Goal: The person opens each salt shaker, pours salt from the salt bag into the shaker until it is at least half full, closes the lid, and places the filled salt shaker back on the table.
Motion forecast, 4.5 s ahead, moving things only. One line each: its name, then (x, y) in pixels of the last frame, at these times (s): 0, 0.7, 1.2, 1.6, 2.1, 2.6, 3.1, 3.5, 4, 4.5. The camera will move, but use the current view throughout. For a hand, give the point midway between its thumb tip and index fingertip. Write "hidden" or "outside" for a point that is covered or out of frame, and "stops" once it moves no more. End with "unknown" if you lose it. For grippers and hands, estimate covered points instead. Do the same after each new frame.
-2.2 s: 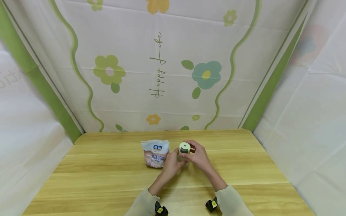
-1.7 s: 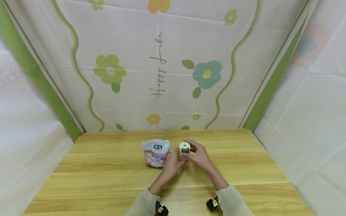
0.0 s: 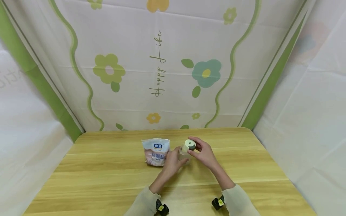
pale green and gray shaker lid: (190, 145) (195, 148) (198, 150) (202, 153) (205, 156) (205, 158) (203, 159) (203, 160) stops
right hand: (188, 146) (193, 149) (197, 152) (200, 155) (204, 157) (204, 159) (202, 161) (202, 162) (202, 158) (194, 155)

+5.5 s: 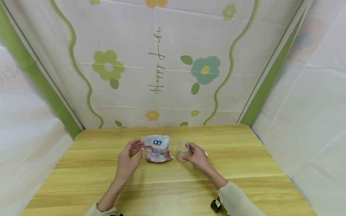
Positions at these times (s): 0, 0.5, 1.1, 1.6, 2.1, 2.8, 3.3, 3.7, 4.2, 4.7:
left hand: (142, 147) (146, 149) (156, 153) (156, 154) (156, 152) (155, 154) (157, 154) (159, 154) (155, 154) (153, 151)

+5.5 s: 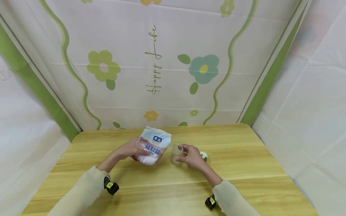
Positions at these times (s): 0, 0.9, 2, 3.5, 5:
white and pink salt bag: (152, 146) (154, 145) (155, 144) (157, 144) (160, 143)

